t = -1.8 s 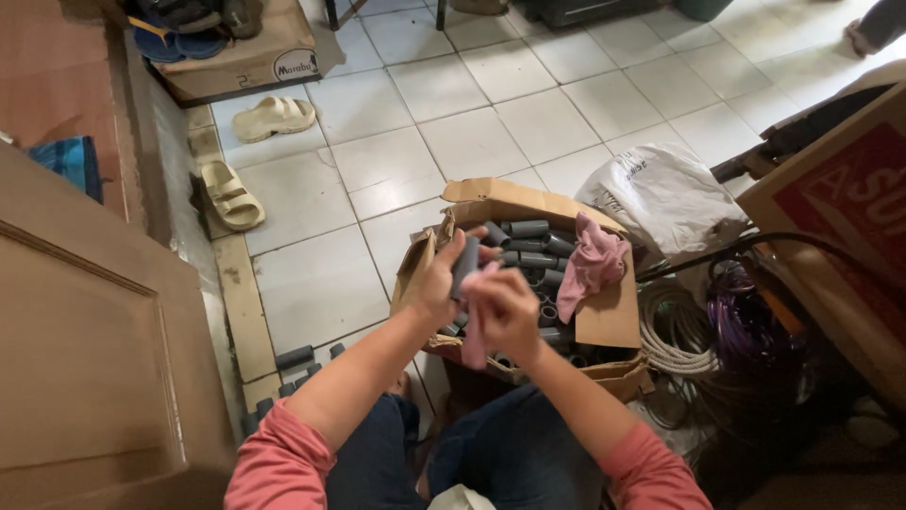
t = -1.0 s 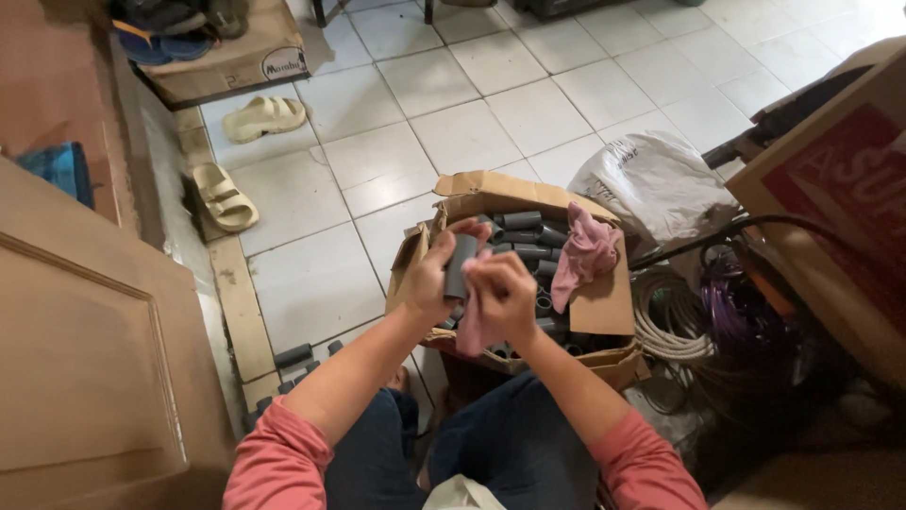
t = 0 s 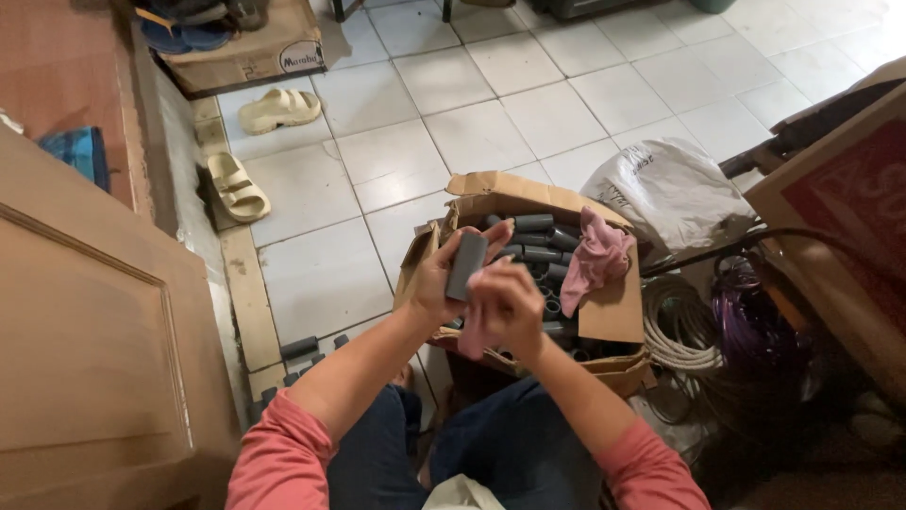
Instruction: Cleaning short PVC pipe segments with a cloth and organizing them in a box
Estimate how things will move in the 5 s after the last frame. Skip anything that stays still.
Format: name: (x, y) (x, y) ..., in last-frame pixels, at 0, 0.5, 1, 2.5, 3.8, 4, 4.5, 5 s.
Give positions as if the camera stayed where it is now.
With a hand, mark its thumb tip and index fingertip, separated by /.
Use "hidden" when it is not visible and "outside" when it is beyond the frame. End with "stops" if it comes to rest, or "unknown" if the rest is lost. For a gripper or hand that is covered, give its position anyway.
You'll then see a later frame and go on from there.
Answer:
pink wiping cloth: (474, 323) (495, 315) (480, 324) (495, 310) (474, 329) (490, 299) stops
short gray PVC pipe segment: (466, 266) (481, 279) (475, 262) (481, 283) (464, 267) (471, 277) (476, 284) (478, 286)
left hand: (458, 231)/(476, 232) (477, 244)/(493, 233) (467, 229)/(484, 229) (484, 241)/(495, 231) (459, 225)/(501, 222) (467, 232)/(502, 232) (477, 241)/(492, 261) (474, 244)/(493, 248)
right hand: (481, 282)/(471, 284) (502, 263)/(504, 258) (481, 270)/(476, 267) (494, 256)/(494, 252) (481, 272)/(477, 275) (495, 254)/(492, 257) (495, 260)/(497, 254) (488, 257)/(486, 255)

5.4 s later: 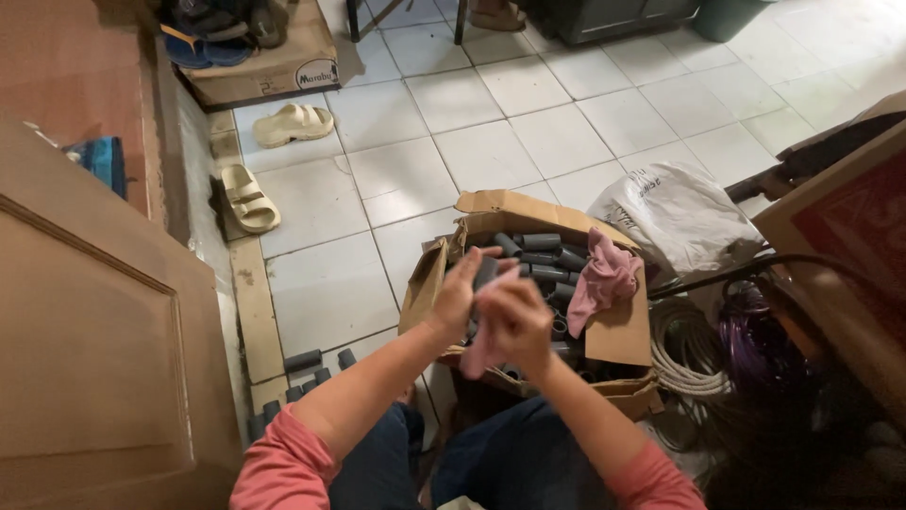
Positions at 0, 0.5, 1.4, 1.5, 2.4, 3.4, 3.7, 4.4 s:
pink wiping cloth: (481, 340) (502, 329) (493, 323) (485, 335) (497, 326) (653, 429) (696, 455) (490, 323)
left hand: (477, 248)/(502, 248) (487, 253)/(511, 271) (484, 238)/(500, 269) (481, 236)/(501, 263) (476, 252)/(505, 249) (463, 240)/(498, 249) (461, 242)/(495, 247) (456, 233)/(494, 240)
right hand: (485, 294)/(483, 293) (498, 280)/(501, 273) (488, 291)/(486, 287) (495, 280)/(494, 276) (502, 277)/(499, 280) (630, 423)/(639, 424) (579, 498)/(560, 438) (486, 278)/(478, 282)

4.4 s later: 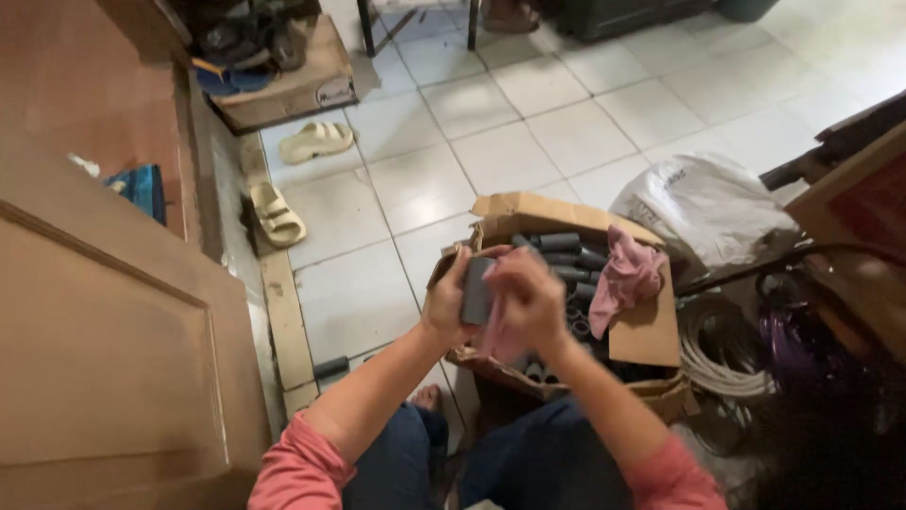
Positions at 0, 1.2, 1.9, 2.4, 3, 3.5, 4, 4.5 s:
pink wiping cloth: (497, 329) (484, 356) (497, 326) (481, 350) (496, 327) (505, 320) (484, 345) (491, 324)
left hand: (461, 241)/(500, 245) (456, 245)/(498, 233) (484, 257)/(510, 249) (464, 246)/(493, 239) (471, 243)/(508, 249) (484, 253)/(498, 268) (476, 245)/(503, 242) (457, 248)/(496, 244)
right hand: (492, 284)/(483, 288) (479, 304)/(479, 307) (494, 275)/(493, 272) (475, 299)/(470, 298) (492, 271)/(487, 274) (503, 270)/(501, 270) (494, 274)/(489, 276) (494, 274)/(487, 281)

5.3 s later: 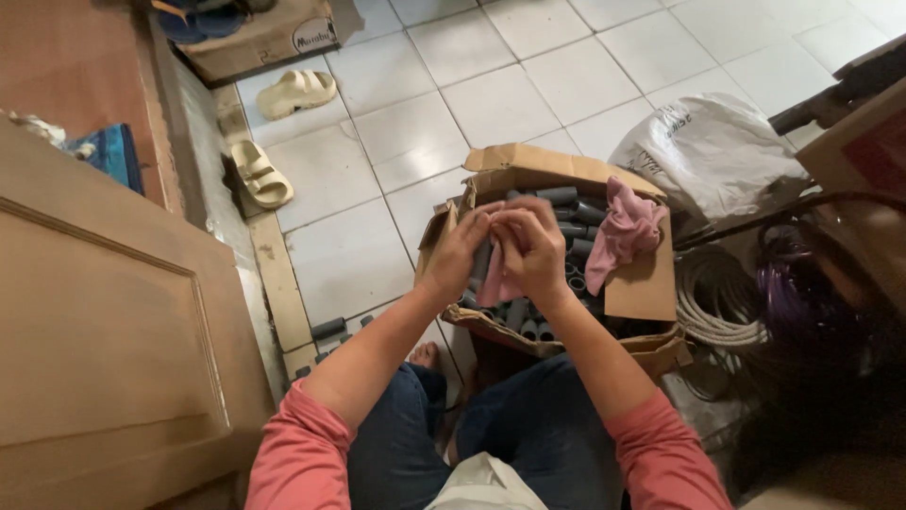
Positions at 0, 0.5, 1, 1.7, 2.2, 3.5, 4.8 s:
pink wiping cloth: (495, 276) (485, 274) (487, 283) (497, 274) (473, 298) (565, 242) (703, 371)
short gray PVC pipe segment: (481, 258) (474, 244) (469, 245) (484, 248) (472, 239) (310, 359) hidden
left hand: (485, 214)/(500, 200) (465, 209)/(498, 201) (457, 206)/(500, 198) (493, 208)/(513, 210) (460, 205)/(493, 202) (325, 364)/(303, 353) (577, 314)/(566, 306)
right hand: (496, 225)/(494, 223) (487, 237)/(483, 241) (488, 236)/(482, 241) (503, 225)/(500, 223) (485, 240)/(478, 244) (589, 193)/(590, 193) (771, 337)/(766, 337)

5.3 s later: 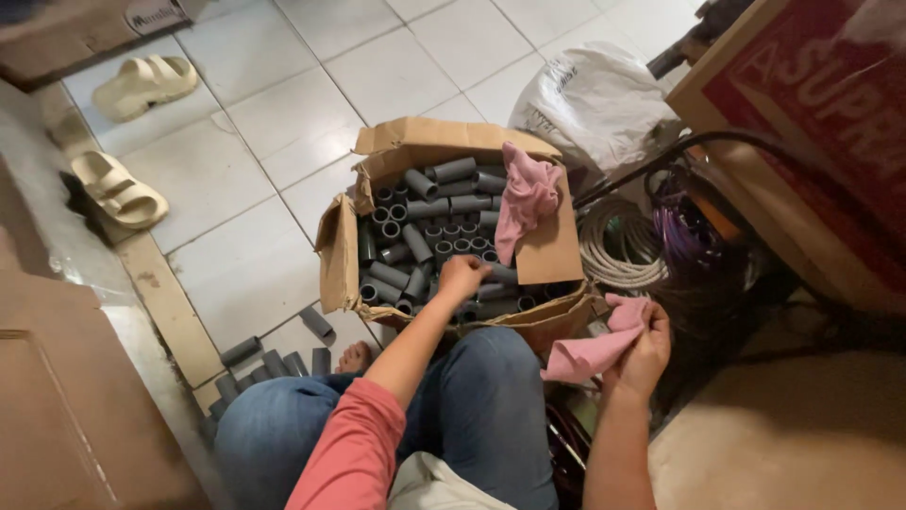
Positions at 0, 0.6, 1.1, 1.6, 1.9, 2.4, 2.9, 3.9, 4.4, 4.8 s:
pink wiping cloth: (597, 347) (515, 305) (396, 304) (370, 318) (371, 325) hidden hidden hidden (457, 368) (407, 303)
short gray PVC pipe segment: (498, 273) (455, 249) (398, 263) (377, 244) (358, 249) (353, 239) (357, 247) (358, 238) (358, 253) (393, 268)
left hand: (494, 268)/(485, 267) (436, 210)/(447, 216) (377, 212)/(395, 226) (349, 204)/(365, 211) (336, 192)/(360, 208) (326, 189)/(349, 201) (336, 193)/(357, 213) (343, 194)/(363, 198) (336, 204)/(391, 213) (379, 216)/(386, 234)
right hand: (648, 300)/(642, 301) (543, 248)/(542, 243) (395, 263)/(389, 261) (361, 252)/(355, 255) (353, 254)/(348, 259) unknown

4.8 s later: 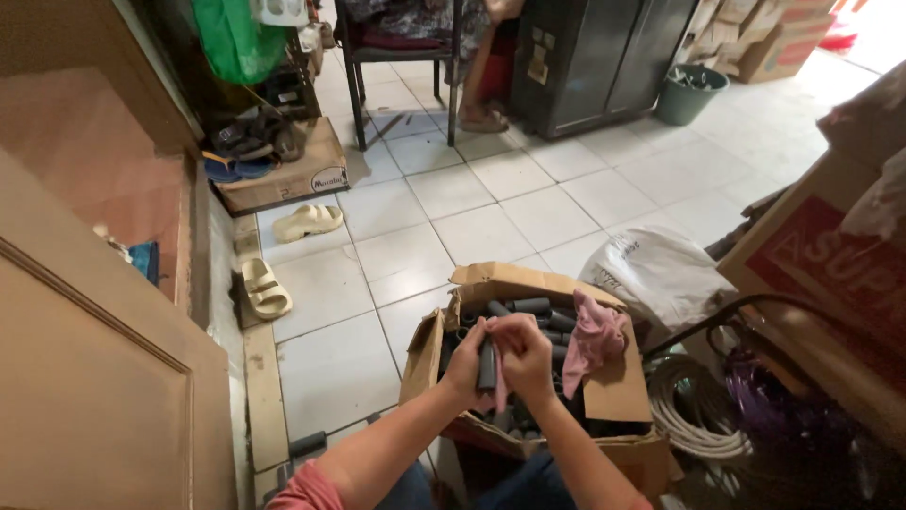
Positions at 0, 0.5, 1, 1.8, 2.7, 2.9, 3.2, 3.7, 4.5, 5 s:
pink wiping cloth: (498, 385) (478, 422) (476, 395) (475, 373) (476, 348) (464, 381) (467, 389) (478, 365) (464, 384) (483, 344)
short gray PVC pipe segment: (486, 363) (465, 349) (467, 348) (464, 347) (466, 334) (458, 322) (456, 327) (461, 335) (466, 335) (474, 342)
left hand: (481, 321)/(484, 336) (460, 312)/(489, 331) (471, 314)/(481, 325) (459, 310)/(465, 318) (458, 306)/(476, 313) (454, 305)/(467, 296) (452, 305)/(462, 306) (453, 300)/(467, 314) (458, 309)/(480, 313) (464, 308)/(481, 315)
right hand: (503, 354)/(488, 342) (483, 368)/(468, 363) (484, 352)/(470, 346) (475, 329)/(467, 330) (476, 314)/(466, 309) (464, 335)/(452, 330) (466, 344)/(452, 335) (472, 327)/(464, 322) (479, 353)/(462, 343) (491, 321)/(476, 321)

